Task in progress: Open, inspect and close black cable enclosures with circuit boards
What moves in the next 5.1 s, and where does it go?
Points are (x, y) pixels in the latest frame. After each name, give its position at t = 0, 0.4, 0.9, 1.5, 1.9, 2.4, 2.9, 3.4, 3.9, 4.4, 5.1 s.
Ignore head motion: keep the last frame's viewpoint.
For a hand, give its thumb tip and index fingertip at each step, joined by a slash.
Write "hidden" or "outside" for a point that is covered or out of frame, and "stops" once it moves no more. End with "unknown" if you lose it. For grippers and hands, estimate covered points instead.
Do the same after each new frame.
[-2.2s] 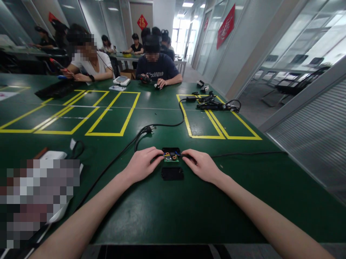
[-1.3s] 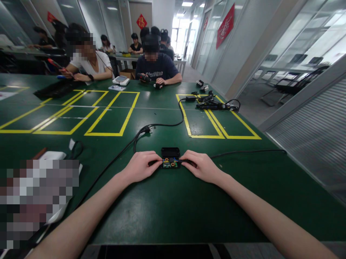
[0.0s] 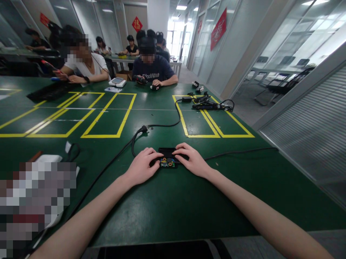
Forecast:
black plastic enclosure lid: (167, 152) (167, 151) (168, 151) (167, 152) (167, 154) (169, 163) (168, 164) (170, 168) (170, 169) (170, 170) (166, 168)
black plastic enclosure base: (168, 167) (168, 167) (168, 167) (168, 167) (168, 168) (169, 169) (169, 169) (171, 172) (170, 174) stops
left hand: (158, 161)/(163, 157) (158, 161)/(163, 158) (158, 161)/(163, 158) (157, 162)/(162, 146) (157, 162)/(162, 151) (161, 171)/(162, 164) (162, 170)/(163, 164) (169, 175)/(163, 173) (171, 176)/(163, 173) (171, 177)/(165, 173) (169, 175)/(159, 172)
right hand: (176, 156)/(172, 157) (175, 156)/(174, 156) (175, 157)/(172, 148) (176, 157)/(172, 149) (176, 158)/(172, 151) (174, 172)/(168, 161) (170, 174)/(167, 162) (171, 175)/(168, 167) (170, 176)/(169, 169) (172, 176)/(169, 168) (173, 178)/(165, 164)

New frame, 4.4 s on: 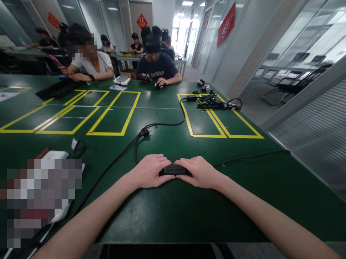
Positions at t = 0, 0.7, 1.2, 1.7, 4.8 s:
black plastic enclosure base: (174, 173) (171, 173) (173, 170) (175, 172) (239, 136)
left hand: (174, 176)/(168, 172) (173, 175)/(163, 171) (173, 169)/(169, 168) (169, 172)/(173, 161) (171, 173)/(175, 170)
right hand: (176, 176)/(173, 168) (177, 177)/(168, 163) (176, 169)/(173, 165) (176, 159)/(175, 163) (247, 132)/(246, 131)

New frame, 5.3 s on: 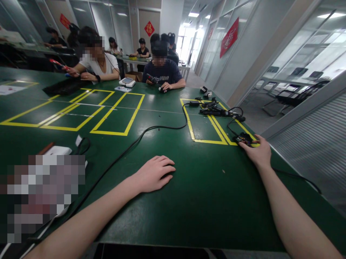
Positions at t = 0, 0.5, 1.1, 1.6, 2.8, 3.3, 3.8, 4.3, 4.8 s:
green circuit board with black cables: (246, 140) (223, 151) (183, 171) (181, 174) (175, 170) (174, 168) (173, 166) (173, 163) (172, 175)
black plastic enclosure lid: hidden hidden (183, 156) (178, 159) (176, 154) stops
black plastic enclosure base: (240, 142) (222, 153) (182, 180) (181, 185) (181, 185) (181, 185) (177, 181) (172, 176) (172, 180)
left hand: (171, 176)/(176, 173) (171, 176)/(175, 173) (173, 173)/(175, 169) (173, 186)/(175, 172) (167, 168)/(166, 169) (166, 166)/(171, 158) (164, 164)/(169, 158) (166, 162)/(165, 163) (158, 173)/(157, 173)

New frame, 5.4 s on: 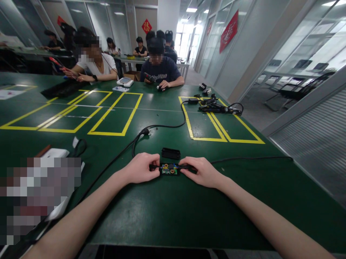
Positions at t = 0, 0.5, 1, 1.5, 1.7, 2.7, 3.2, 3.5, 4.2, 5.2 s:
black plastic enclosure lid: (171, 153) (171, 153) (171, 153) (171, 153) (171, 153) (173, 156) (172, 159) (172, 159) (171, 161) (173, 168)
left hand: (156, 170)/(155, 170) (156, 170)/(157, 171) (158, 167)/(157, 172) (161, 167)/(156, 170) (160, 167)/(157, 170) (163, 165)/(166, 163) (162, 165)/(165, 164) (162, 165)/(163, 166) (161, 166)/(152, 168) (164, 174)/(163, 166)
right hand: (182, 172)/(179, 169) (180, 175)/(180, 171) (180, 174)/(182, 173) (180, 173)/(182, 173) (181, 172)/(182, 172) (178, 161)/(174, 153) (179, 162)/(172, 154) (179, 162)/(173, 156) (179, 163)/(172, 159) (180, 176)/(171, 165)

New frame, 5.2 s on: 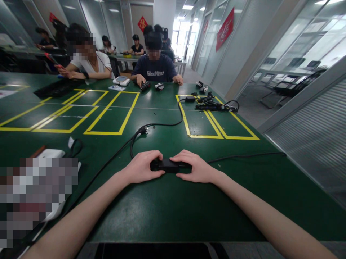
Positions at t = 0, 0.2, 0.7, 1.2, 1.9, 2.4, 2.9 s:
left hand: (161, 172)/(161, 164) (162, 172)/(168, 160) (161, 170)/(167, 163) (167, 174)/(169, 167) (169, 174)/(169, 167) (170, 166)/(163, 170) (170, 171)/(164, 164)
right hand: (177, 174)/(169, 162) (176, 172)/(167, 160) (174, 170)/(171, 164) (172, 173)/(175, 170) (172, 175)/(171, 167) (175, 170)/(168, 160) (173, 169)/(170, 163)

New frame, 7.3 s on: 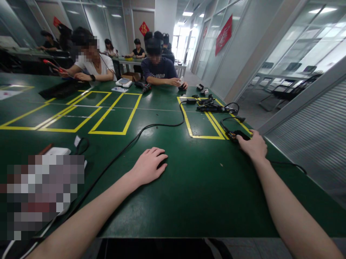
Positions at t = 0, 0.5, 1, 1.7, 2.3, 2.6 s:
green circuit board with black cables: hidden (242, 133) (221, 145) (179, 170) (178, 169) (176, 167)
black plastic enclosure lid: hidden hidden hidden (171, 162) (172, 153) (171, 151)
black plastic enclosure base: hidden (232, 137) (216, 150) (180, 181) stops
left hand: (165, 164)/(167, 158) (165, 164)/(168, 159) (165, 164)/(168, 159) (175, 182)/(175, 168) (173, 176)/(172, 154) (172, 177)/(172, 153)

